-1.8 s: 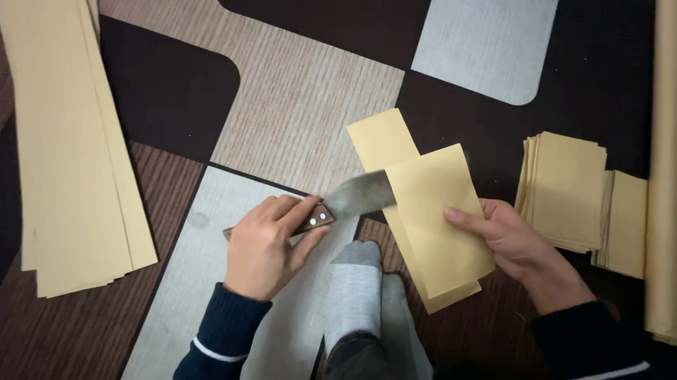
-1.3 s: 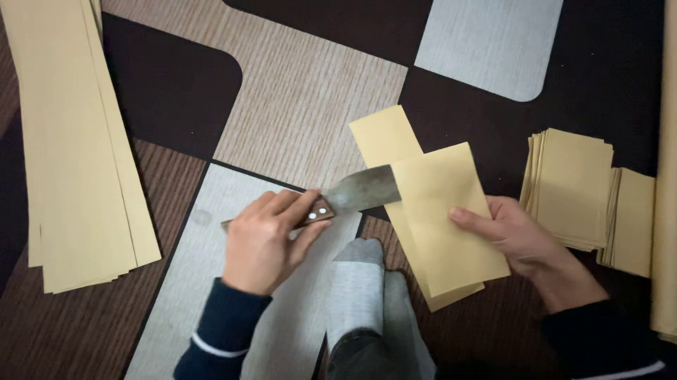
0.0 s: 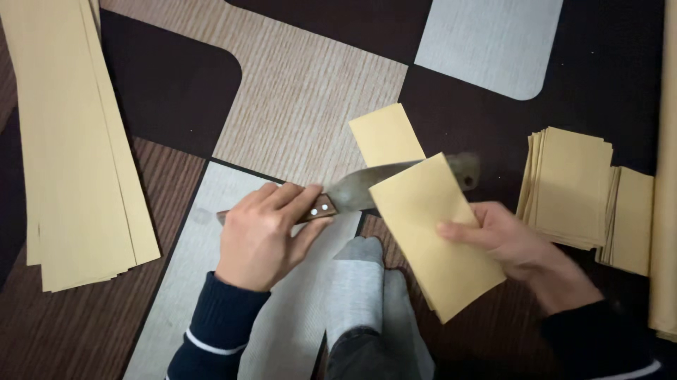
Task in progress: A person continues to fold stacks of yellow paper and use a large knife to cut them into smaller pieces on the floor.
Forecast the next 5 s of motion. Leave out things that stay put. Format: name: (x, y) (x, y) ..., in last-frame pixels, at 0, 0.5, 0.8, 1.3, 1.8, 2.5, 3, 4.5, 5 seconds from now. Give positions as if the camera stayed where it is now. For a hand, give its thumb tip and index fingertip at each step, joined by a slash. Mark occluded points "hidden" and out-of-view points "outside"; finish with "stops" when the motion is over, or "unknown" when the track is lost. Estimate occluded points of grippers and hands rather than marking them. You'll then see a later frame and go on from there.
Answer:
large knife with wooden handle: (349, 193) (182, 171) (177, 195) stops
folded yellow paper piece: (437, 235) (575, 199) (583, 184) (570, 185) stops
yellow paper strip: (410, 205) (410, 205) (410, 205) (410, 205) (417, 207) (413, 205) (415, 208) (347, 183) (348, 184)
left hand: (326, 218)/(320, 190) (186, 204)/(162, 197) (186, 219)/(143, 209) (383, 181)/(379, 174) (384, 184)/(381, 175) (379, 196)/(358, 214) (388, 211)/(381, 196) (297, 174)/(299, 177) (298, 173)/(296, 173)
right hand: (431, 233)/(440, 239) (579, 193)/(579, 193) (583, 176)/(598, 172) (498, 228)/(511, 222) (457, 271)/(456, 277) (471, 269)/(495, 257) (447, 269)/(465, 268) (434, 211)/(433, 213) (436, 210)/(434, 212)

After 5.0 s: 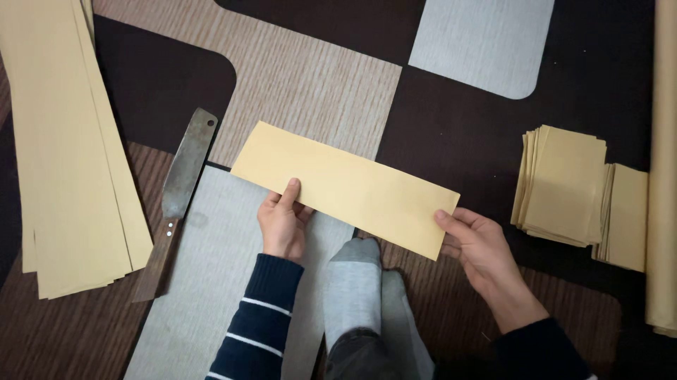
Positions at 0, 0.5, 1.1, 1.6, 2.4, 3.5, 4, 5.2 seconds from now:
yellow paper strip: (346, 188) (355, 189) (378, 196) (378, 196) (379, 197) (378, 200) (384, 202) (438, 221)
left hand: (296, 177)/(294, 177) (317, 177)/(314, 155) (389, 237)/(403, 216) (389, 236)/(407, 217) (402, 244)/(406, 211) (333, 202)/(346, 175) (344, 176)/(350, 161) (187, 239)/(160, 227)
right hand: (434, 212)/(433, 214) (422, 207)/(425, 207) (414, 207)/(415, 206) (416, 201)/(413, 205) (416, 202)/(412, 205) (419, 203)/(414, 207) (423, 205)/(419, 206) (437, 209)/(429, 215)

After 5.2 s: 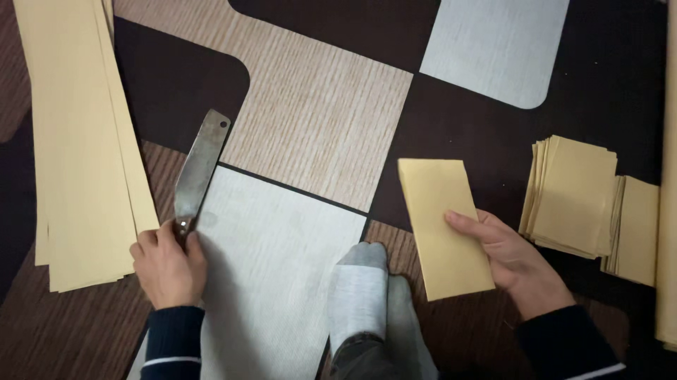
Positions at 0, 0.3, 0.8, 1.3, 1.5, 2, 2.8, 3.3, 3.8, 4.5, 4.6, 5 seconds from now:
large knife with wooden handle: (189, 198) (249, 190) (306, 217) (264, 185) stops
yellow paper strip: (446, 228) (460, 228) (484, 229) (443, 220) (420, 207) (380, 185) (406, 223) (409, 225) (423, 224) (419, 228) (417, 230) (414, 234)
left hand: (195, 237)/(170, 225) (248, 231)/(230, 210) (282, 250)/(269, 223) (262, 206)/(239, 189) (392, 209)/(373, 198) (363, 210)/(359, 198) (396, 212)/(388, 226) (400, 217)/(393, 227) (397, 199)/(401, 205) (395, 198)/(383, 187) (397, 197)/(384, 184) (385, 186)/(379, 166)
right hand: (446, 216)/(438, 222) (470, 214)/(450, 210) (490, 212)/(468, 212) (450, 209)/(443, 212) (422, 197)/(417, 197) (456, 197)/(450, 188) (445, 191)/(428, 186) (453, 190)/(435, 185) (436, 215)/(426, 208) (420, 216)/(416, 223) (419, 217)/(414, 225) (414, 224)/(412, 235)

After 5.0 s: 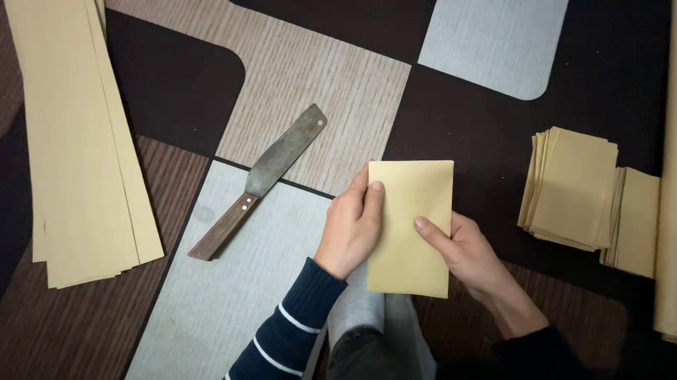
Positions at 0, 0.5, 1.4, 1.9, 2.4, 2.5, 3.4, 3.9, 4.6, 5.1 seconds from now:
large knife with wooden handle: (261, 178) (261, 178) (242, 185) (310, 217) (308, 216) (319, 215) (359, 211) (360, 212) (266, 151) (231, 213)
yellow paper strip: (409, 227) (414, 230) (473, 223) (479, 227) (470, 229) (460, 229) (445, 247) (446, 255) (494, 241) (590, 186)
left hand: (379, 179)/(374, 159) (377, 189)/(386, 191) (236, 223)/(214, 208) (284, 248)/(276, 217) (285, 245)/(276, 216) (295, 242)/(287, 217) (339, 235)/(330, 204) (340, 235)/(333, 202) (258, 188)/(237, 168) (235, 242)/(213, 230)
right hand: (409, 217)/(408, 228) (413, 217)/(408, 226) (482, 209)/(461, 211) (488, 211)/(463, 213) (478, 216)/(459, 219) (469, 219)/(449, 221) (452, 237)/(437, 247) (452, 244)/(440, 254) (499, 234)/(498, 252) (593, 179)/(601, 173)

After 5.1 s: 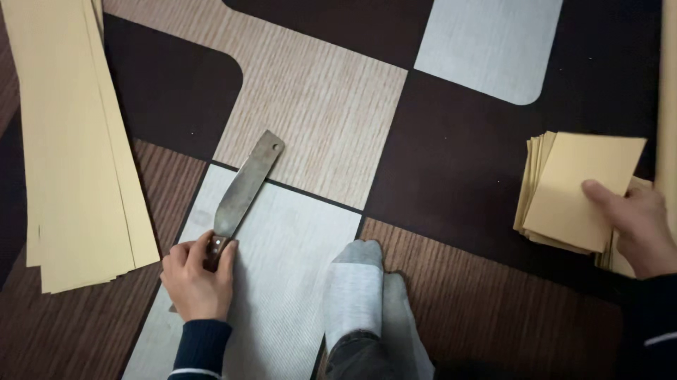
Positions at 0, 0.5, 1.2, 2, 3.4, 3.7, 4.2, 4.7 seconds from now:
yellow paper strip: (584, 190) (570, 192) stops
long yellow paper strip: (66, 130) (66, 130) (56, 128) (265, 149) (372, 204) stops
left hand: (233, 245)/(211, 233) (113, 238)/(107, 225) (108, 241)/(100, 243) (346, 212)/(353, 238) (342, 222)/(366, 197) (339, 219)/(365, 193) (336, 217)/(362, 193) (340, 219)/(360, 187)
right hand: (587, 183)/(594, 177) (600, 193)/(638, 181) (514, 210)/(528, 191) (440, 226)/(425, 221) (449, 229)/(440, 228) (467, 207)/(440, 224) (447, 223)/(441, 227) (454, 224)/(450, 225)

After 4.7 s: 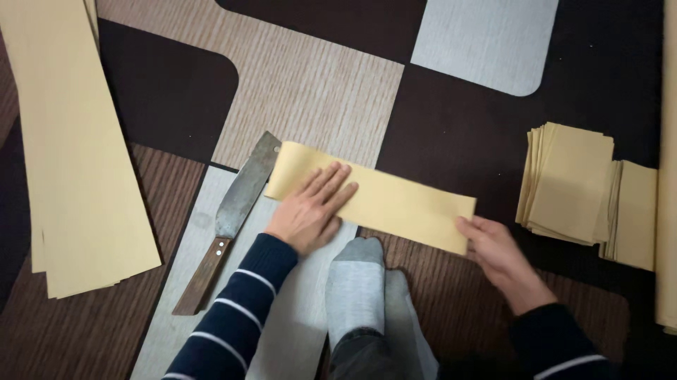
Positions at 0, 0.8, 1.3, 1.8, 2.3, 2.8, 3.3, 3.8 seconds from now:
large knife with wooden handle: (230, 220) (230, 220) (230, 220) (230, 220) (230, 220) (230, 220) (233, 219) (324, 214)
long yellow paper strip: (372, 201) (411, 216) (412, 216) (409, 216) (418, 214) (438, 230) (461, 233) (487, 236)
left hand: (340, 217)/(359, 184) (314, 210)/(324, 181) (310, 209)/(316, 182) (309, 213)/(322, 170) (334, 180)/(328, 187) (411, 203)/(402, 208) (247, 238)/(220, 234) (297, 256)/(288, 231)
right hand: (456, 219)/(453, 220) (496, 235)/(484, 232) (496, 234)/(484, 232) (495, 236)/(485, 234) (501, 249)/(491, 245) (449, 225)/(463, 155) (461, 213)/(456, 213) (497, 200)/(480, 205)

